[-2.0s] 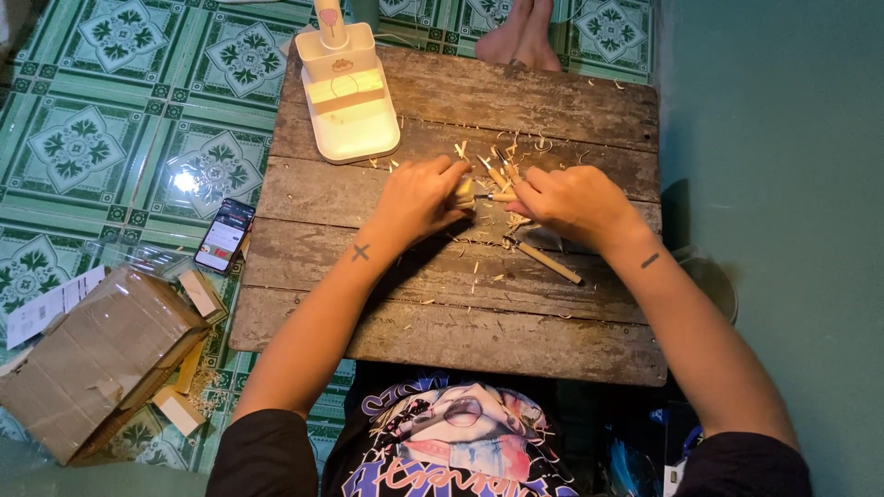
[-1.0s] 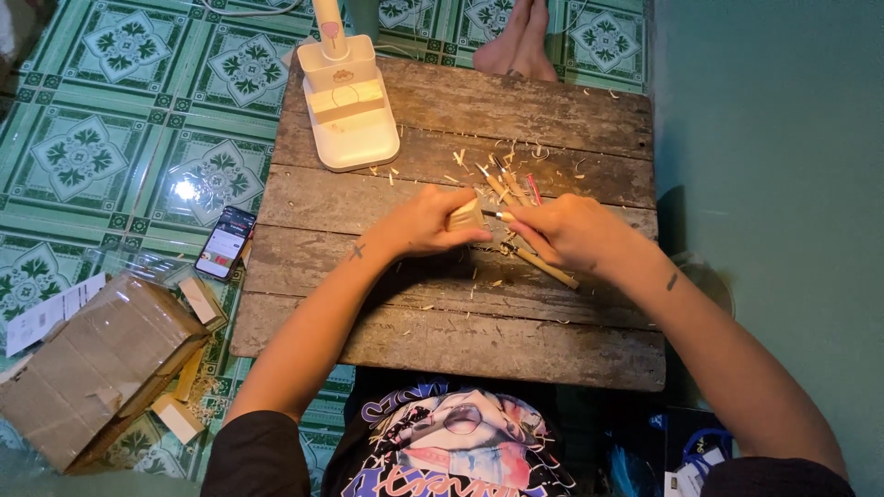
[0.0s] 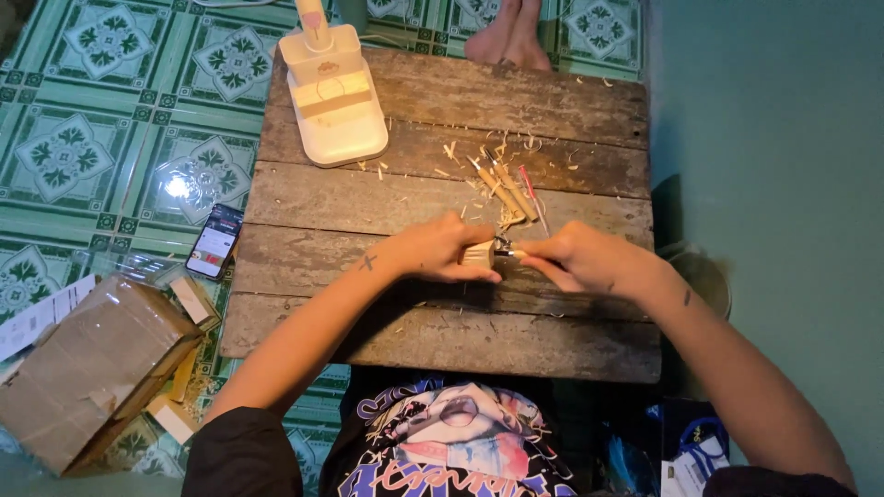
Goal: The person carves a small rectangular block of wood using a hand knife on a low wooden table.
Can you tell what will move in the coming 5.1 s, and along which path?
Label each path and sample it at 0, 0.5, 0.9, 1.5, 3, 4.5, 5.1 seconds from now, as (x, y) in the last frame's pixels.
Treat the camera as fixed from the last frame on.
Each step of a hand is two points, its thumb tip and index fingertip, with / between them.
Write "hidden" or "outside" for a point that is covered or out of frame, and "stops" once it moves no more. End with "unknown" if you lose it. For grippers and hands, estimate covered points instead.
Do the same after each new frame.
small rectangular wood block: (477, 257) (482, 258) (480, 265) (459, 225) (458, 212) (455, 184) (460, 183)
wooden-handled carving knife: (519, 254) (523, 257) (521, 265) (505, 222) (494, 219) (493, 197) (493, 195)
left hand: (489, 279)/(474, 258) (495, 283)/(478, 262) (490, 288)/(476, 266) (471, 243)/(461, 226) (474, 228)/(456, 195) (460, 199)/(432, 186) (466, 195)/(433, 184)
right hand: (533, 260)/(514, 256) (539, 265)/(516, 256) (533, 268)/(509, 262) (514, 226)/(526, 229) (496, 226)/(506, 226) (487, 201)/(500, 209) (484, 199)/(500, 210)

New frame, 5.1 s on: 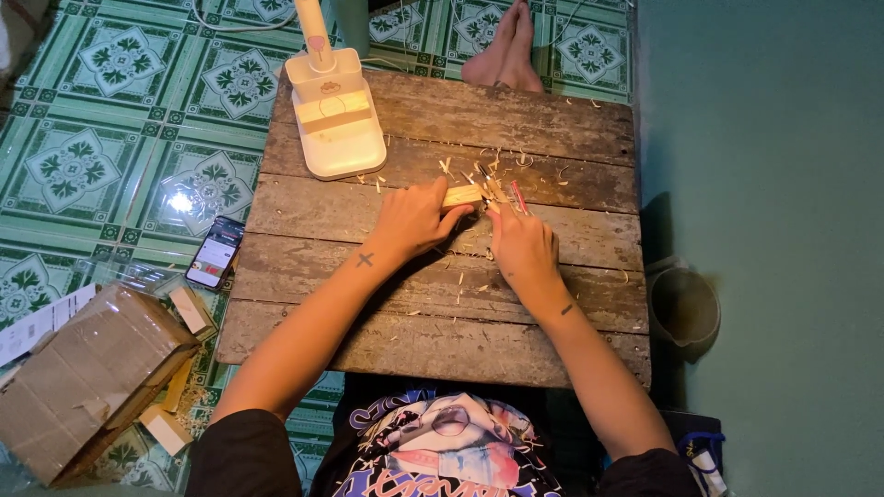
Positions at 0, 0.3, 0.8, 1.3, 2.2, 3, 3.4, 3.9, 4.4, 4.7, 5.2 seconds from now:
small rectangular wood block: (461, 196) (464, 196) (466, 192) (444, 184) (464, 219) (472, 226) (459, 216) (460, 208) (463, 217) (458, 223) (445, 222)
wooden-handled carving knife: (495, 207) (495, 207) (493, 202) (492, 202) (530, 230) (526, 225) (520, 216) (517, 223) (510, 229) (502, 239) (501, 232)
left hand: (467, 207)/(436, 197) (469, 210)/(439, 200) (475, 205)/(444, 201) (463, 193)/(433, 197) (462, 210)/(456, 232) (480, 218)/(490, 221) (471, 205)/(483, 201) (463, 206)/(478, 190) (457, 219)/(468, 200) (455, 222)/(450, 211) (441, 237)/(444, 207)
right hand: (486, 211)/(501, 222) (484, 209)/(500, 215) (483, 204)/(495, 205) (504, 212)/(499, 207) (500, 228)/(507, 228) (502, 222)/(508, 213) (513, 215)/(510, 208) (503, 219)/(503, 209) (498, 227)/(495, 214) (496, 242)/(492, 228) (503, 242)/(490, 223)

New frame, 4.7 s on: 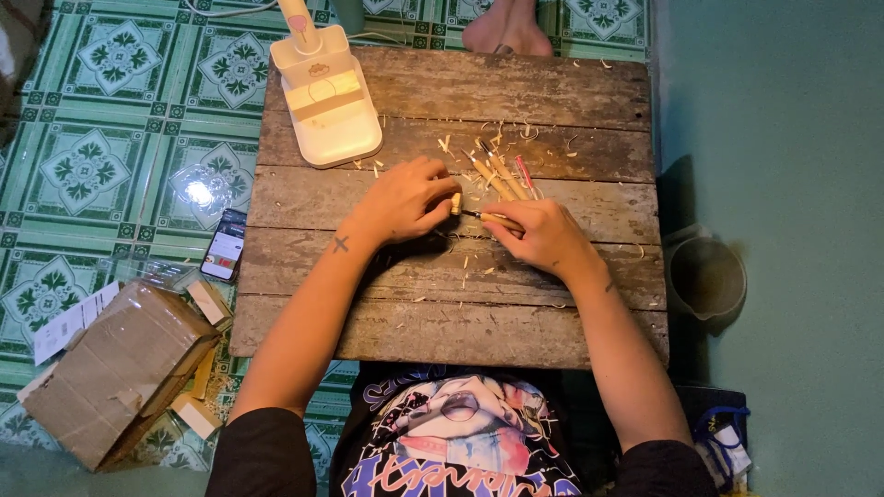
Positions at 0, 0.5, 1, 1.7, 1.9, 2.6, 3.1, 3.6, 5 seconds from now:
small rectangular wood block: (454, 204) (441, 204) (454, 201) (467, 200) (467, 200) (452, 199) (455, 199) (459, 200) (448, 161)
wooden-handled carving knife: (497, 220) (497, 212) (523, 192) (498, 153) (482, 149) (475, 167) (502, 178) (510, 179) (553, 424)
left hand: (451, 204)/(446, 192) (438, 219)/(440, 188) (450, 216)/(454, 186) (463, 217)/(463, 189) (462, 216)/(461, 189) (460, 218)/(454, 192) (461, 216)/(459, 190) (462, 215)/(460, 190) (465, 181)/(442, 148)
right hand: (491, 223)/(486, 209) (500, 222)/(486, 202) (522, 201)/(508, 204) (479, 133)/(494, 172) (461, 138)/(482, 172) (443, 142)/(464, 196) (486, 152)/(506, 205) (497, 152)/(512, 202) (582, 474)/(647, 481)

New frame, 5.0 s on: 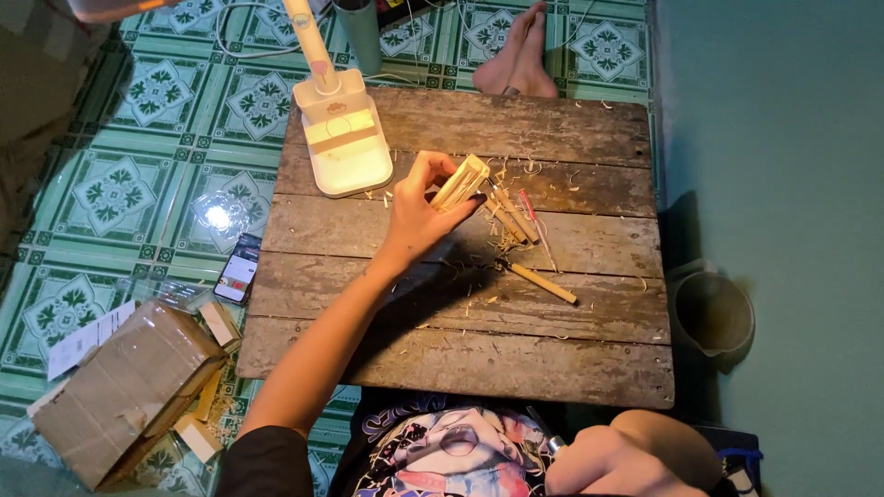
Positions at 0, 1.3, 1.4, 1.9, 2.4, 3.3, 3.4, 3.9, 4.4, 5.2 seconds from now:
small rectangular wood block: (460, 184) (455, 187) (447, 184) (437, 175) (444, 176) (454, 182) stops
wooden-handled carving knife: (558, 447) (520, 150) (504, 164) (477, 193) (485, 192) (492, 193) stops
left hand: (476, 202)/(454, 171) (457, 181)/(458, 152) (456, 182)/(456, 150) (470, 184)/(452, 150) (467, 186)/(463, 159) (476, 189)/(475, 162) (477, 188)/(476, 159) (479, 192)/(478, 161) stops
right hand: outside (532, 164)/(552, 172) (517, 177)/(526, 172) (490, 205)/(473, 180) (493, 204)/(480, 179) (501, 205)/(495, 186) (501, 207)/(494, 188) (496, 207)/(492, 187) (497, 208)/(495, 188) (501, 211)/(499, 192)

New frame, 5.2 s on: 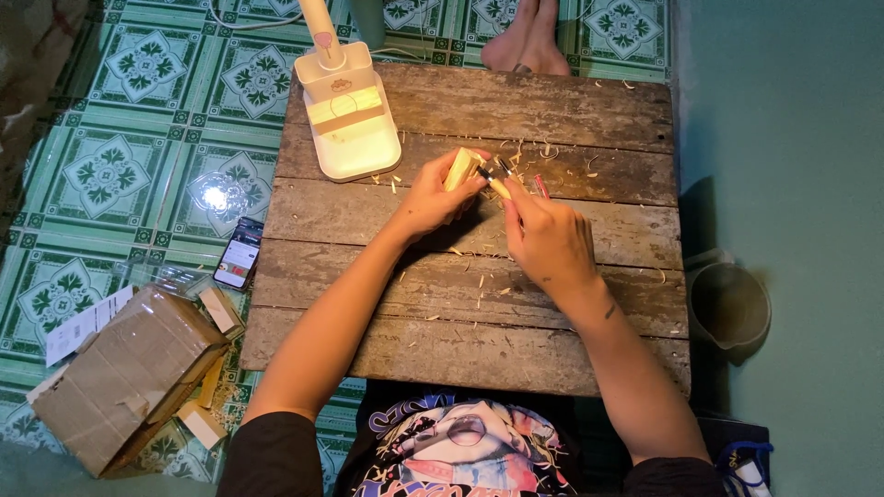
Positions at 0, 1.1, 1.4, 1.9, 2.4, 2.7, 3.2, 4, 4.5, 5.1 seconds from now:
wooden-handled carving knife: (499, 186) (501, 189) (493, 189) (501, 193) (486, 186) (500, 191) (500, 188) hidden hidden (482, 177)
left hand: (483, 188)/(486, 156) (486, 191)/(487, 166) (486, 188)/(486, 163) (489, 194)/(478, 181) (481, 186)/(480, 164) (487, 196)/(485, 175) (476, 207)/(475, 169) (466, 196)/(460, 168) (467, 198)/(462, 168) (472, 191)/(467, 158)
right hand: (507, 204)/(505, 183) (507, 200)/(501, 184) (495, 200)/(497, 189) (504, 204)/(498, 195) (489, 196)/(486, 181) (500, 205)/(496, 194) (514, 188)/(518, 197) (484, 177)/(482, 172) (477, 180)/(489, 180) (495, 165)/(507, 215)

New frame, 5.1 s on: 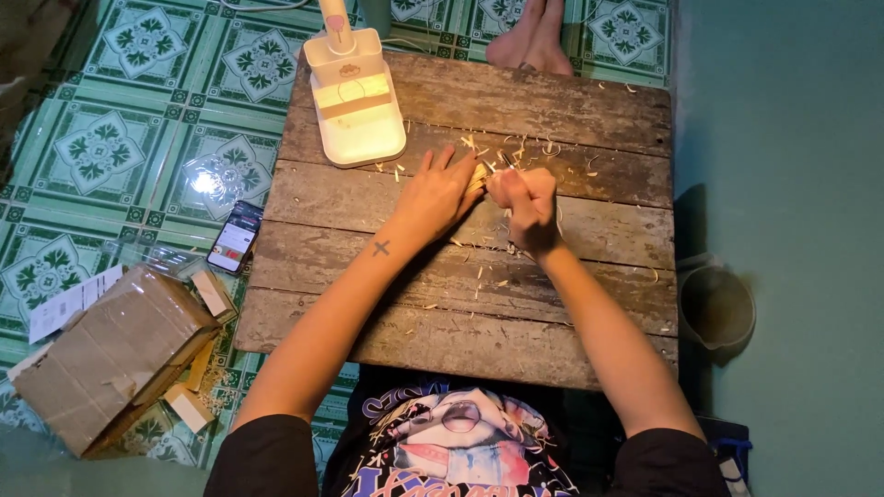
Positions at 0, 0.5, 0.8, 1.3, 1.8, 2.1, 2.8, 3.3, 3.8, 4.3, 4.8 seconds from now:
wooden-handled carving knife: (495, 177) (490, 189) (493, 178) (481, 166) (470, 155) (470, 155) (471, 149) (480, 158) (480, 160) (481, 155) (483, 153)
left hand: (478, 190)/(475, 156) (480, 188)/(475, 151) (476, 192)/(474, 151) (483, 188)/(465, 151) (486, 182)/(464, 155) (484, 185)/(463, 157) (482, 184)/(461, 160) (467, 194)/(453, 166) (461, 201)/(459, 165) stops
right hand: (509, 166)/(517, 216) (513, 190)/(512, 233) (515, 165)/(514, 213) (466, 84)/(473, 133) (446, 59)/(460, 105) (442, 59)/(455, 101) (440, 61)/(451, 98) (468, 67)/(470, 112) (462, 67)/(470, 108) (462, 69)/(469, 98) (462, 71)/(464, 95)

